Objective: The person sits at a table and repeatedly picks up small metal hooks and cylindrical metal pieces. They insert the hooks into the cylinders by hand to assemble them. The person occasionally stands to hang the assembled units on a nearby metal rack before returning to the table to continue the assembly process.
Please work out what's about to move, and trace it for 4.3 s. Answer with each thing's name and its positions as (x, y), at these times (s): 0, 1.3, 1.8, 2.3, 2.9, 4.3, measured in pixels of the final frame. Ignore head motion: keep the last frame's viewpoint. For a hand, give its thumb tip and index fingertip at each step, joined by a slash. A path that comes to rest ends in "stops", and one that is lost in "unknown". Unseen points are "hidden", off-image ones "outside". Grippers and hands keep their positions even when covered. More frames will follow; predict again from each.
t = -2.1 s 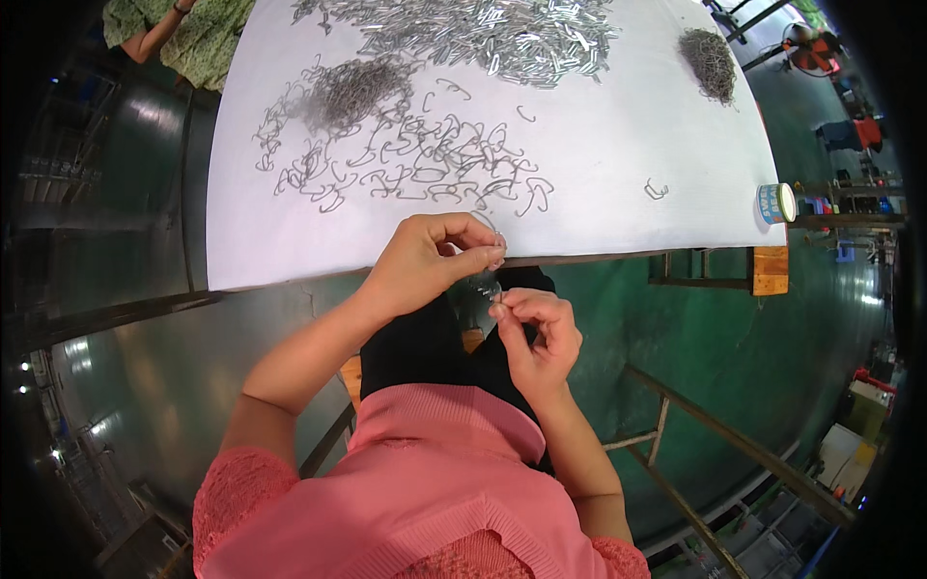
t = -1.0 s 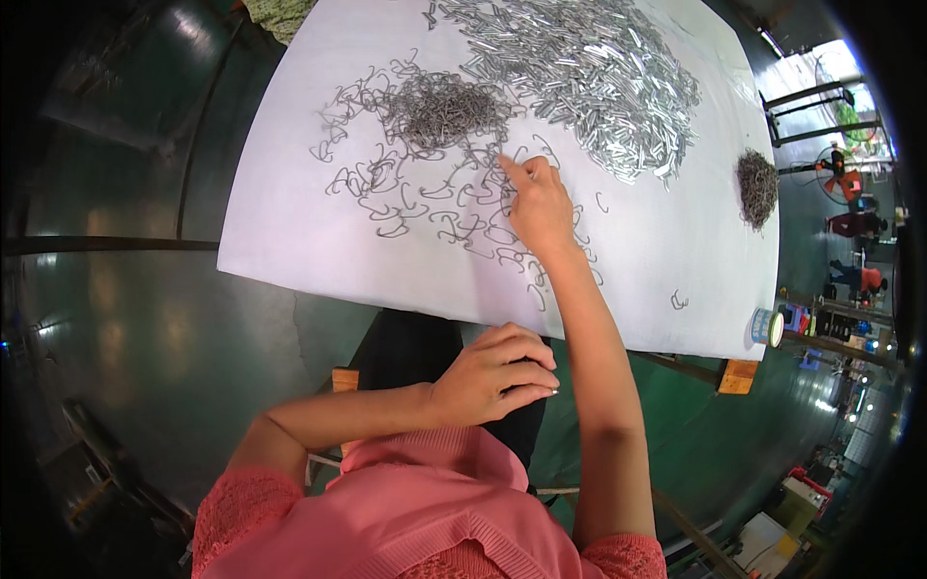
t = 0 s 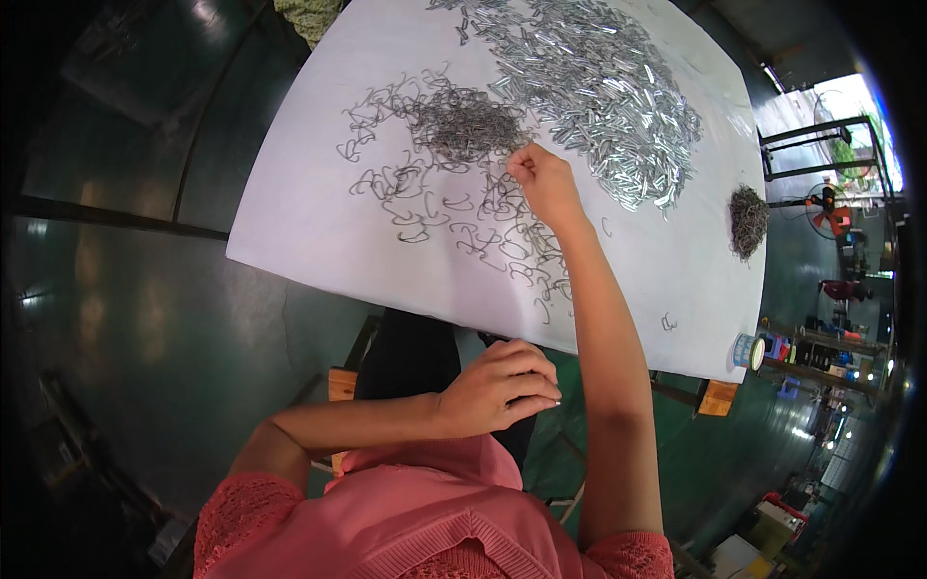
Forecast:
long chain of hooks and metal pieces: hidden (659, 416) (745, 535) outside outside outside
small silver metal piece: (558, 402) (673, 433) hidden hidden hidden hidden
left hand: (547, 405)/(553, 396) (661, 436)/(668, 431) (697, 414)/(706, 416) (686, 370)/(688, 371) (702, 421)/(700, 421) (685, 444)/(684, 444)
right hand: (513, 171)/(512, 164) (690, 456)/(691, 468) outside/(793, 574) unknown

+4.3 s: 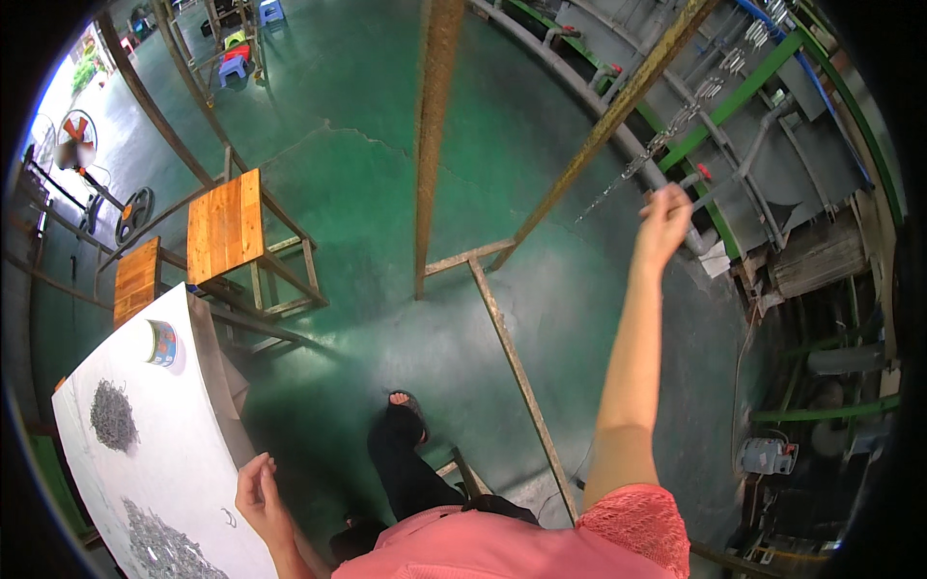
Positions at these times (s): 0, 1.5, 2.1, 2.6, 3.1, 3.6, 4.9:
short chain of hooks and metal pieces: hidden (558, 258) (334, 423) (287, 527) (311, 543) (323, 565) outside
left hand: (263, 469)/(265, 458) (279, 546)/(274, 536) unknown
right hand: (662, 190)/(666, 187) (568, 253)/(570, 251) (342, 419)/(344, 411) (288, 525)/(289, 522) (316, 542)/(315, 540) (328, 563)/(324, 562) outside

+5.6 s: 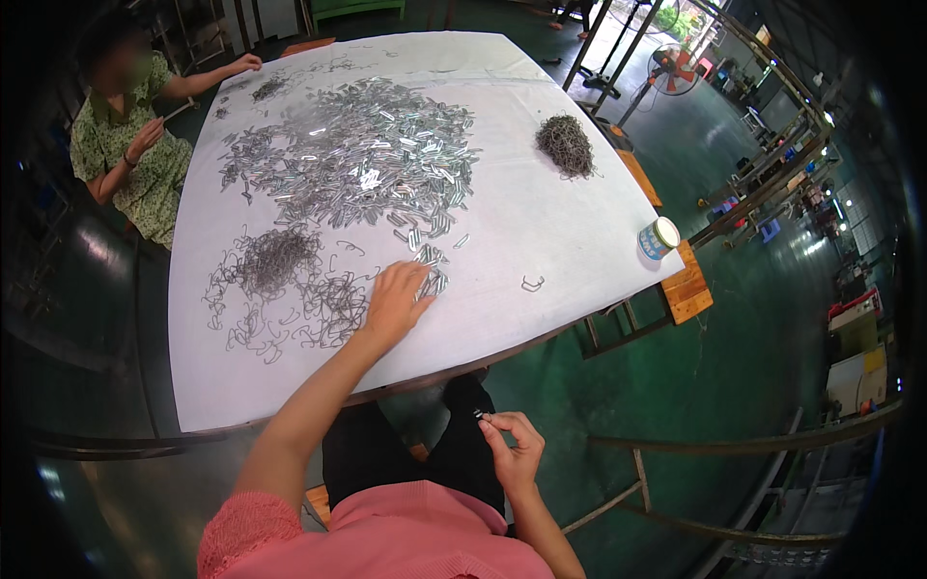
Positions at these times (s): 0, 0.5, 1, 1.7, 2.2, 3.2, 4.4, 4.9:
short chain of hooks and metal pieces: (478, 414) (460, 412) (442, 419) (432, 414) (434, 412) (433, 415) hidden hidden
small silver metal piece: hidden hidden (400, 285) (416, 346) (397, 315) (434, 400) (429, 413) hidden
left hand: (430, 299)/(429, 274) (399, 298)/(409, 283) (387, 292)/(395, 283) (414, 353)/(410, 351) (389, 322)/(388, 318) (428, 406)/(430, 397) (426, 421)/(426, 412) (421, 428)/(422, 419)
right hand: (484, 423)/(489, 420) (467, 421)/(472, 418) (450, 426)/(454, 423) (437, 422)/(442, 418) (437, 418)/(441, 415) (437, 422)/(442, 417) (354, 312)/(354, 298) (316, 274)/(315, 269)

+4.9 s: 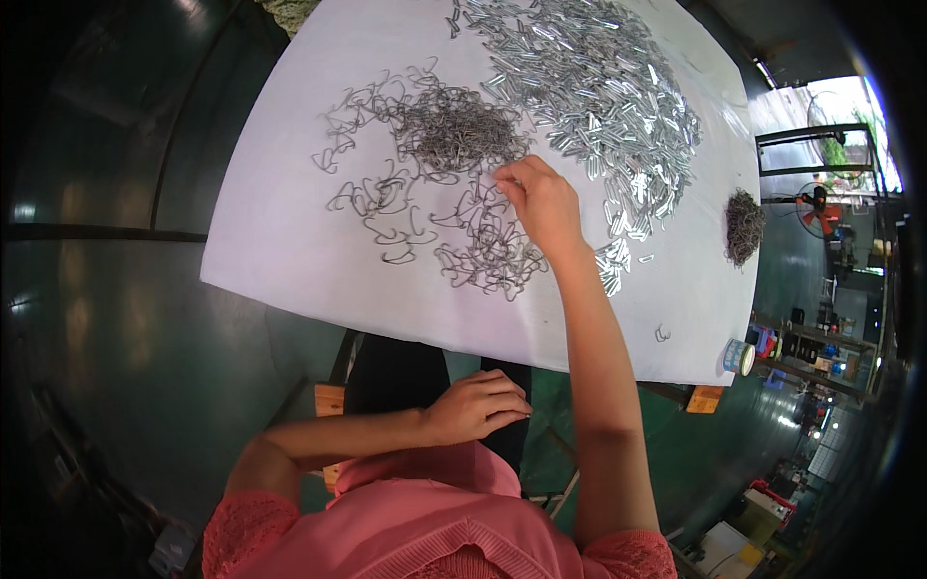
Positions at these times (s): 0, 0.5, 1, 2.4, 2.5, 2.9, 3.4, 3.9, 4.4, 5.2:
small silver metal piece: hidden hidden hidden (550, 405) (550, 404) (567, 414) hidden hidden hidden hidden
small silver metal piece: hidden hidden hidden hidden hidden hidden hidden (570, 394) (557, 409) (532, 423)
curved wire hook: hidden hidden (509, 173) (568, 413) (571, 409) (578, 417) (568, 409) (554, 412) hidden hidden
left hand: (518, 418)/(526, 410) (520, 422)/(524, 414) (518, 417)/(525, 410) (540, 406)/(556, 390) (541, 406)/(558, 390) (586, 315)/(594, 304) (603, 252)/(608, 244) (565, 404)/(560, 393) (549, 417)/(550, 405) (523, 426)/(530, 419)
right hand: (503, 184)/(506, 177) (507, 187)/(503, 181) (514, 168)/(515, 166) (567, 421)/(588, 413) (568, 419)/(588, 412) (572, 427)/(589, 429) (560, 421)/(574, 424) (547, 422)/(563, 426) (531, 416)/(545, 421) (545, 238)/(549, 235)

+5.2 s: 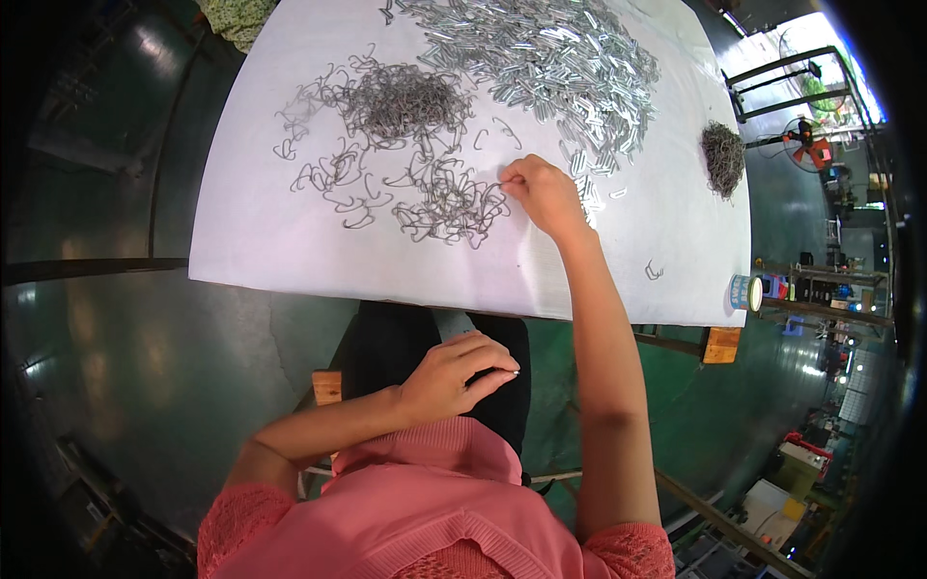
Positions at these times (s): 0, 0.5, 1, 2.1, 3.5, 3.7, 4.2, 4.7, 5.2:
small silver metal piece: (516, 372) (516, 371) (514, 380) hidden (523, 390) (525, 387) (530, 375) (541, 367) (558, 370)
curved wire hook: hidden hidden hidden hidden (534, 237) (516, 239) (555, 313) (565, 363) (567, 374)
left hand: (507, 377)/(513, 367) (508, 377)/(511, 369) (509, 385)/(511, 377) (512, 383)/(513, 374) (517, 392)/(519, 387) (518, 389)/(521, 384) (519, 377)/(529, 369) (533, 371)/(546, 345) (557, 215)/(557, 203)
right hand: (507, 188)/(510, 184) (508, 190)/(513, 187) (523, 194)/(526, 191) (441, 95)/(432, 77) (551, 237)/(551, 235) (524, 246)/(530, 242) (558, 320)/(565, 313) (566, 372)/(582, 370) (567, 384)/(583, 389)

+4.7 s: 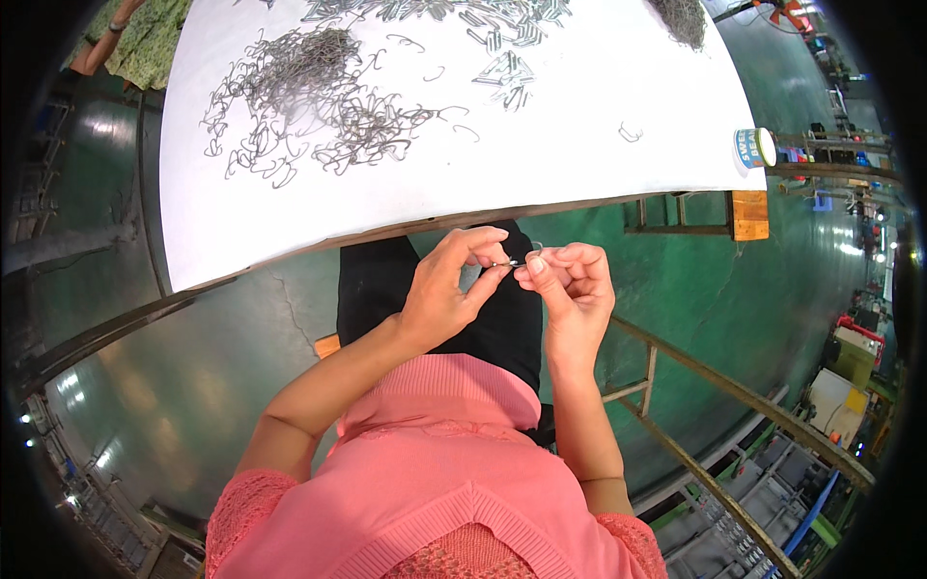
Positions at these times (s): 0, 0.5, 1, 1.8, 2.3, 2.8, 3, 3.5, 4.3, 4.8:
short chain of hooks and metal pieces: (513, 265) (513, 252) (514, 248) (487, 234) hidden hidden hidden (509, 261) (507, 252) (495, 262)
small silver metal piece: (507, 263) (526, 261) hidden hidden hidden hidden hidden hidden hidden hidden
small silver metal piece: hidden hidden (525, 193) (483, 234) (486, 237) (488, 240) (489, 241) (506, 257) (515, 261) hidden
curved wire hook: hidden hidden hidden hidden hidden hidden (409, 114) (522, 247) (531, 261) (497, 258)
left hand: (502, 271)/(503, 236) (493, 102)/(490, 91) (519, 202)/(513, 196) (479, 246)/(472, 234) (477, 251)/(470, 241) (480, 252)/(475, 244) (482, 253)/(475, 246) (494, 264)/(493, 254) (489, 85)/(486, 80) (494, 248)/(493, 240)
right hand: (537, 261)/(557, 256) (543, 277)/(565, 278) (527, 262)/(545, 265) (506, 235)/(518, 220) (311, 125)/(308, 117) (326, 109)/(332, 109) (409, 118)/(413, 124) (530, 250)/(523, 255) (533, 268)/(532, 266) (496, 272)/(498, 269)

